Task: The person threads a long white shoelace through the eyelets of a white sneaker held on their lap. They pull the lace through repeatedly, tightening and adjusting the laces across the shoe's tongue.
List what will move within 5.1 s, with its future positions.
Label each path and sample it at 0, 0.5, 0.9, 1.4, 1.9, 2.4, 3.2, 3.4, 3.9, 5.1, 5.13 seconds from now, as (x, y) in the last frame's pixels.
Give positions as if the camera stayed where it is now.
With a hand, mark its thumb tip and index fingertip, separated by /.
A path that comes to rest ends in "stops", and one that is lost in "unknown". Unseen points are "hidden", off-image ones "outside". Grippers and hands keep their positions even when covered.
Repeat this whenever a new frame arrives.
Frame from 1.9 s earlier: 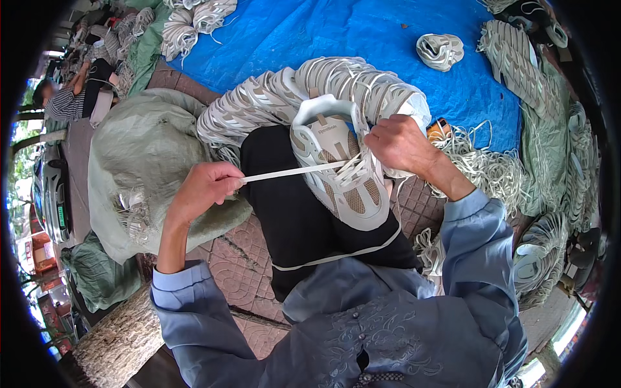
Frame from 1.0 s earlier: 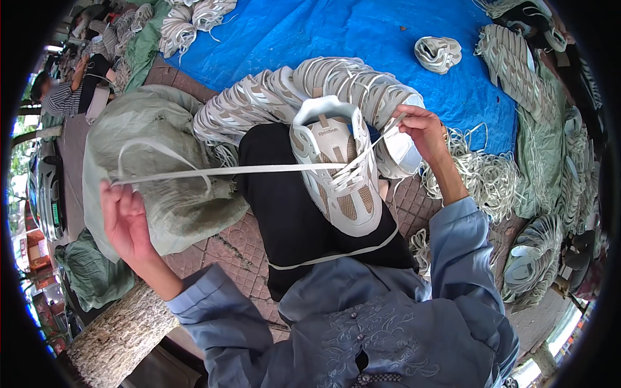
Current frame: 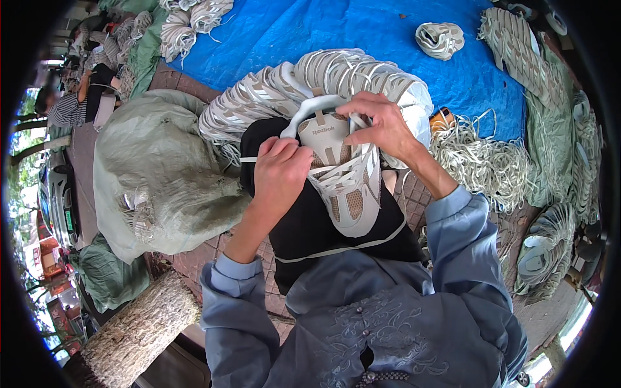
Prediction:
left hand: (308, 159)/(308, 154) (324, 161)/(325, 155) (325, 172)/(324, 167) (325, 165)/(323, 160) (322, 170)/(323, 163) (287, 171)/(291, 165) (310, 147)/(300, 147) (304, 152)/(285, 164) (280, 154)/(269, 164) (208, 155)/(211, 142) (204, 154)/(206, 140)
right hand: (353, 137)/(346, 108) (362, 173)/(357, 167) (360, 192)/(363, 186) (370, 198)/(374, 190) (382, 179)/(380, 176) (365, 172)/(363, 169) (378, 182)/(380, 176) (377, 182)/(380, 173) (373, 181)/(375, 172) (391, 122)/(381, 109) (393, 121)/(383, 107)

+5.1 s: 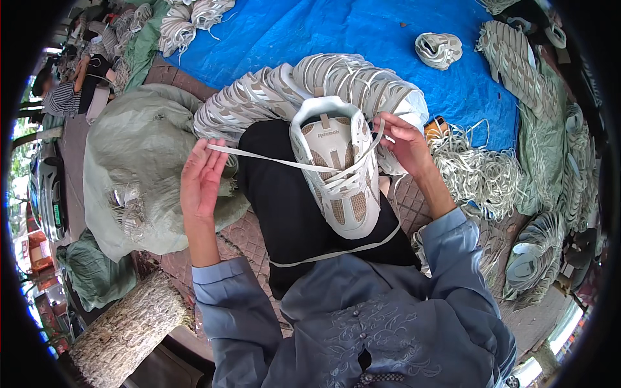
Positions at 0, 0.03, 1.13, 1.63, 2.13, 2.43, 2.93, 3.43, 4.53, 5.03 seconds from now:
long white shoelace: (343, 177) (343, 177) (343, 176) (320, 189) (353, 173) (338, 179) (325, 181) (328, 184) (325, 182) (348, 176)
left hand: (206, 153)/(209, 140) (202, 152)/(204, 138) (145, 192)/(152, 185) (84, 208)/(87, 207) (106, 191)/(110, 184) (276, 167)/(277, 163) (311, 177)/(311, 175) (316, 181)/(318, 176) (313, 179)/(308, 181) (338, 157)/(335, 156)
right hand: (391, 128)/(380, 115) (393, 128)/(382, 114) (466, 92)/(458, 82) unknown

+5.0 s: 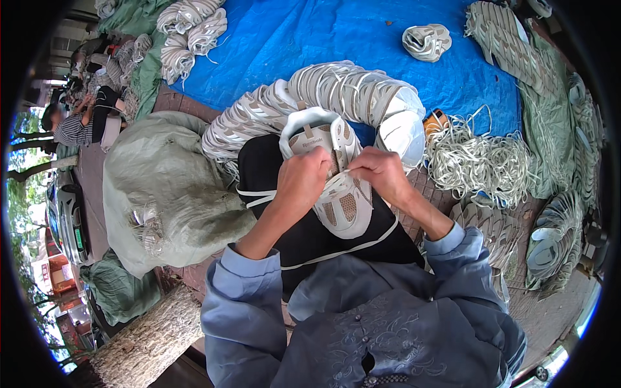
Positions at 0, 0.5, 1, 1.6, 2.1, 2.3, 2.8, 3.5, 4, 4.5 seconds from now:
long white shoelace: (337, 178) (341, 179) (344, 179) (313, 180) (336, 171) (327, 174) (326, 174) (331, 171) stops
left hand: (325, 162)/(322, 161) (338, 161)/(339, 162) (337, 165)/(336, 166) (223, 174)/(232, 168) (179, 178)/(177, 173) (281, 182)/(284, 170) (305, 183)/(305, 179) (312, 170)/(312, 162) (236, 171)/(238, 171) (210, 186)/(212, 180)
right hand: (350, 177)/(350, 171) (353, 172)/(356, 170) (352, 171)/(352, 165) (335, 156)/(332, 156) (480, 86)/(482, 82) (387, 131)/(378, 122) (345, 167)/(339, 164) (361, 142)/(362, 143) (360, 115)/(362, 120) (381, 128)/(384, 128)

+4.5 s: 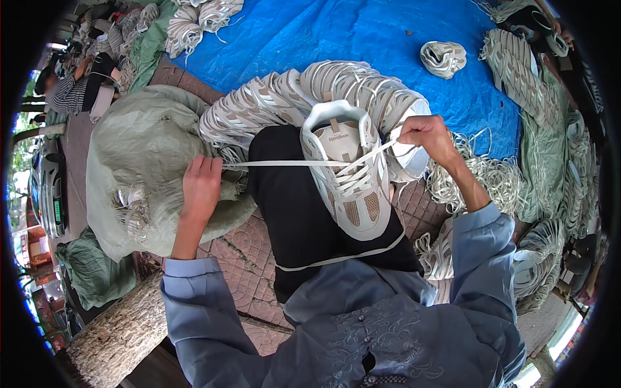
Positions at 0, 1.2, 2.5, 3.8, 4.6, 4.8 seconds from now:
left hand: (210, 173)/(214, 167) (200, 165)/(196, 159) (332, 180)/(332, 181) (142, 198)/(146, 192) (101, 223)/(105, 218) (110, 205)/(111, 197)
right hand: (403, 139)/(405, 139) (415, 117)/(413, 112) (362, 183)/(361, 176) (430, 130)/(430, 134) (562, 135)/(559, 131) (542, 117)/(541, 113)

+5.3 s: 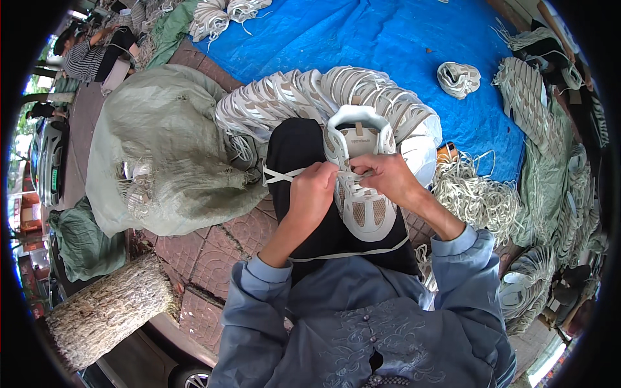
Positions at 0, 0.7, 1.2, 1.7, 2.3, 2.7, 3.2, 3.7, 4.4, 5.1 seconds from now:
white and beige sneaker upper: (363, 174) (366, 175) (360, 174) (354, 176) (352, 176) (350, 176) (350, 176) (348, 176) (355, 179) (362, 173)
long white shoelace: (357, 185) (312, 177) (359, 185) (361, 187) (360, 184) (359, 182) (363, 184) (360, 187) (368, 170) (366, 171)
left hand: (331, 173)/(334, 170) (344, 185)/(345, 174) (347, 172)/(340, 170) (340, 182)/(337, 180) (340, 173)/(340, 171) (342, 172)/(338, 171) (363, 159)/(359, 160) (366, 163)/(364, 165) (356, 164)/(365, 163) (151, 118)/(153, 113)
right hand: (363, 183)/(353, 164) (362, 194)/(359, 181) (373, 200)/(369, 179) (375, 182)/(372, 163) (381, 175)/(378, 169) (384, 176)/(384, 172) (381, 171)/(386, 171) (384, 170)/(388, 167) (344, 183)/(344, 163) (473, 98)/(464, 96)

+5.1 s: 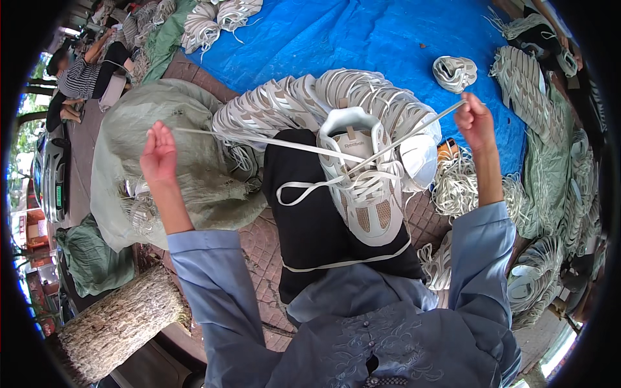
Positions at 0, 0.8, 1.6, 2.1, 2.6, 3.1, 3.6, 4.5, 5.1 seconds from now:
left hand: (149, 134)/(152, 128) (345, 180)/(344, 176) (338, 168)/(345, 158) (308, 155)/(303, 154) (279, 128)/(285, 124) (366, 114)/(369, 106) (262, 43)/(289, 50) (129, 169)/(137, 167) (355, 157)/(362, 145)
right hand: (472, 96)/(463, 94) (532, 82)/(525, 77) (518, 96)/(518, 86) (383, 175)/(385, 167) (396, 161)/(391, 157) (411, 93)/(401, 68) (387, 109)/(380, 66) (567, 136)/(565, 128) (380, 168)/(380, 166)

